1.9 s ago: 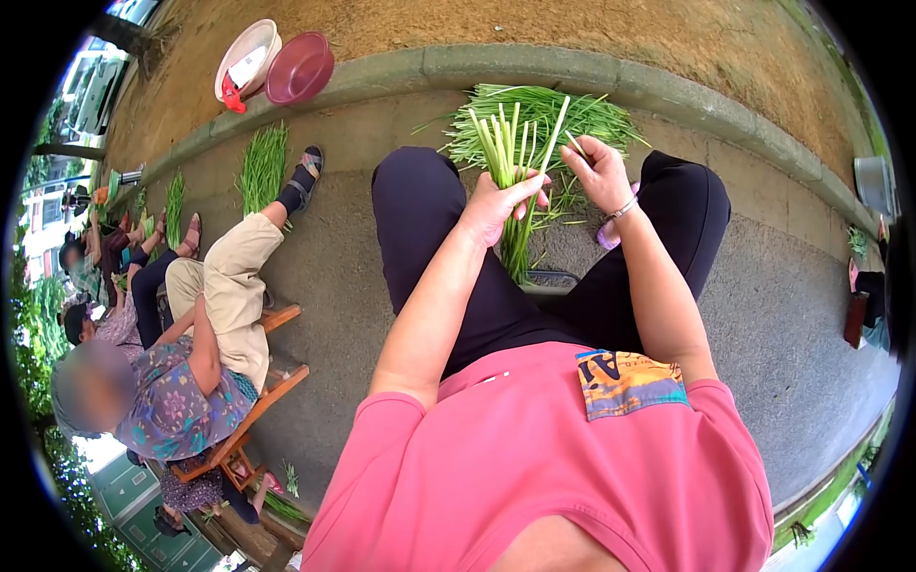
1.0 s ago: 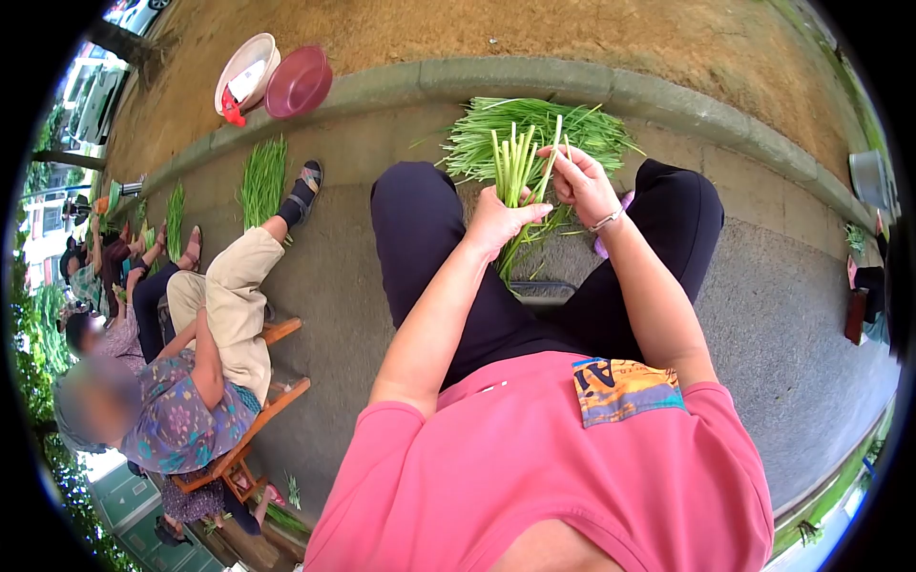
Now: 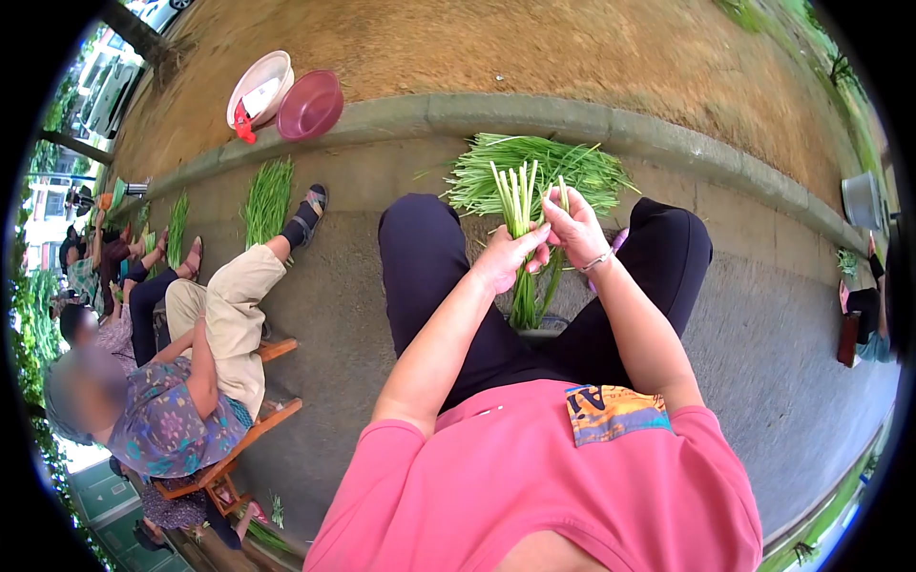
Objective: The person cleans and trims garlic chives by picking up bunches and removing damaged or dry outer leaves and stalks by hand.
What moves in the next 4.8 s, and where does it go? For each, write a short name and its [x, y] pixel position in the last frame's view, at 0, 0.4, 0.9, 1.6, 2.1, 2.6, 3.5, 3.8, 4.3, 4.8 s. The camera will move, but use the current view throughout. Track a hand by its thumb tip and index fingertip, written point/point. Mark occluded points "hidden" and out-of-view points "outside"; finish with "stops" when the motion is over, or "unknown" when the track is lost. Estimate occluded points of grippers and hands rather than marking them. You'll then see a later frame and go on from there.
small bunch of trimmed garlic chives: [564, 217] [570, 221] [572, 220] [599, 202] [565, 233] [587, 208] [583, 226] [564, 238] [573, 223] [574, 218]
left hand: [547, 224]/[553, 237] [542, 219]/[555, 231] [538, 219]/[554, 226] [519, 214]/[533, 220] [536, 221]/[551, 231] [553, 241]/[563, 248] [550, 250]/[555, 256] [551, 252]/[555, 254] [539, 226]/[551, 220] [534, 222]/[543, 217]
right hand: [547, 202]/[547, 201] [554, 202]/[554, 204] [559, 193]/[549, 198] [607, 172]/[598, 177] [547, 201]/[542, 204] [584, 181]/[575, 183] [572, 197]/[571, 199] [545, 218]/[544, 220] [559, 198]/[556, 202] [559, 196]/[553, 195]

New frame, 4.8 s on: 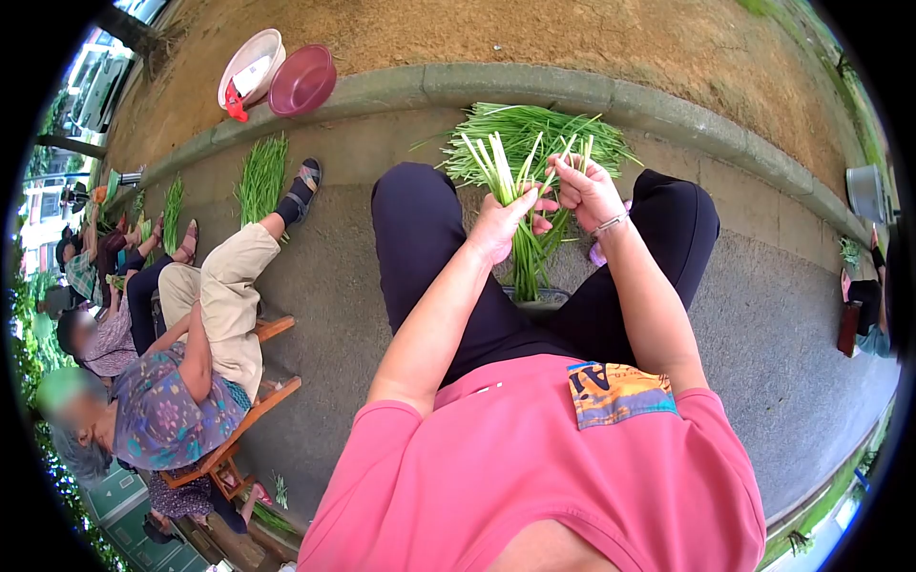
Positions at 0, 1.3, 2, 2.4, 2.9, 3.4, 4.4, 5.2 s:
small bunch of trimmed garlic chives: [577, 186] [564, 193] [556, 198] [568, 187] [604, 178] [604, 182] [573, 187] [571, 192]
left hand: [535, 189]/[544, 185] [531, 191]/[531, 191] [529, 193]/[529, 196] [532, 193]/[531, 199] [528, 195]/[530, 200] [525, 191]/[529, 197] [532, 193]/[534, 203] [527, 191]/[533, 204]
right hand: [561, 163]/[554, 161] [543, 186]/[550, 180] [544, 196]/[545, 185] [553, 182]/[556, 171] [586, 152]/[595, 153] [576, 158]/[588, 165] [552, 172]/[552, 178] [547, 182]/[543, 181]

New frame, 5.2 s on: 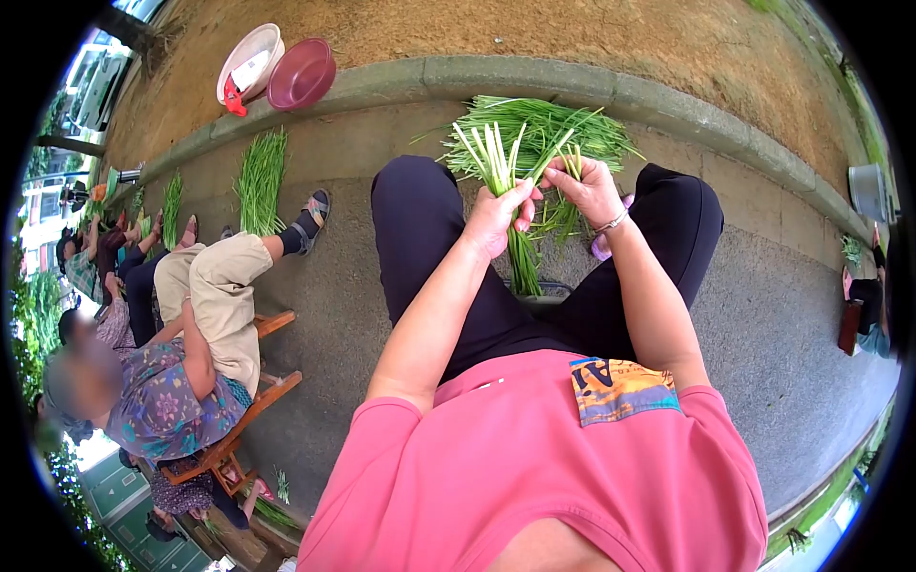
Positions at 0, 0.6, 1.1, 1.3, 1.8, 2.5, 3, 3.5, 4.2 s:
small bunch of trimmed garlic chives: [574, 183] [574, 180] [574, 184] [575, 182] [574, 182] [581, 178] [585, 175] [587, 171] [604, 163]
right hand: [550, 173]/[545, 172] [551, 173]/[549, 173] [550, 172]/[546, 173] [549, 172]/[545, 173] [551, 175]/[547, 176] [560, 170]/[557, 172] [566, 159]/[566, 157] [580, 144]/[566, 145] [619, 127]/[602, 140]

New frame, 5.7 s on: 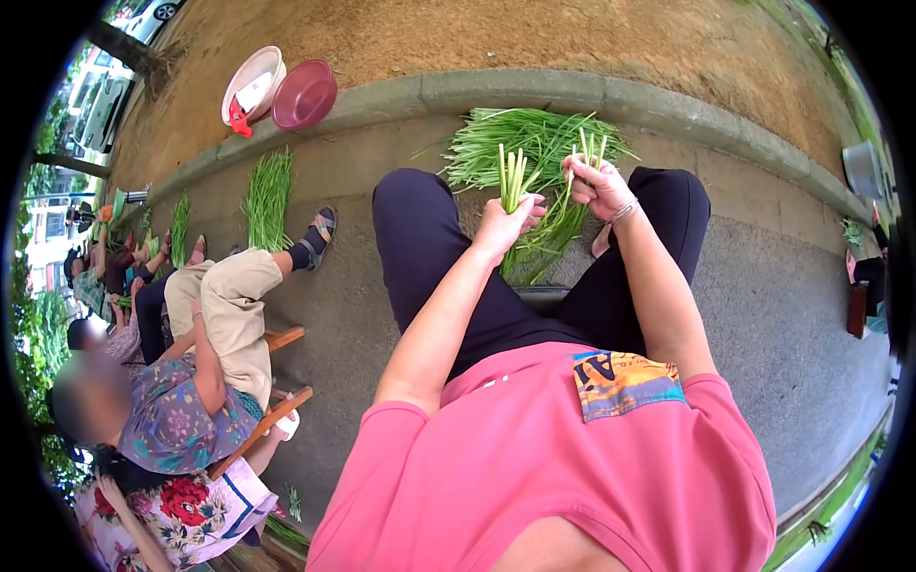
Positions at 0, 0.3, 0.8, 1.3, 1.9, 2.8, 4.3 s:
bunch of garlic chives: [510, 209] [483, 201] [517, 217] [503, 220] [496, 215] [505, 217] [504, 219]
small bunch of trimmed garlic chives: [587, 182] [590, 180] [570, 200] [586, 197] [619, 190] [587, 193] [568, 217]
left hand: [532, 199]/[540, 200] [503, 189]/[511, 185] [544, 206]/[550, 204] [529, 210]/[536, 208] [510, 206]/[513, 201] [525, 204]/[526, 195] [528, 216]/[529, 210]
right hand: [577, 161]/[568, 162] [581, 161]/[571, 162] [558, 181]/[546, 184] [573, 176]/[564, 176] [615, 156]/[619, 161] [567, 175]/[566, 175] [542, 210]/[542, 211]

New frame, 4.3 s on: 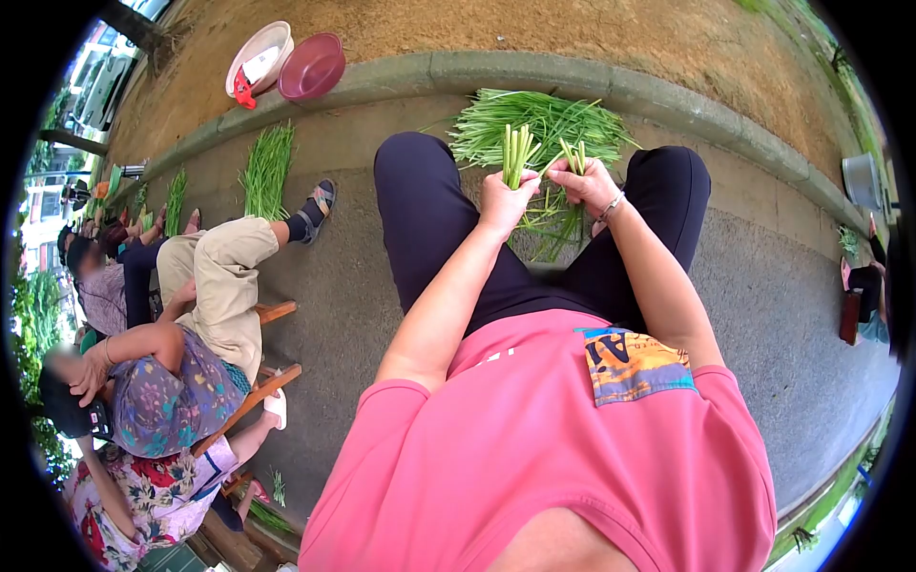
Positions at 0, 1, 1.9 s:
right hand: [551, 174]/[550, 175] [564, 167]/[566, 170] [565, 159]/[564, 158]

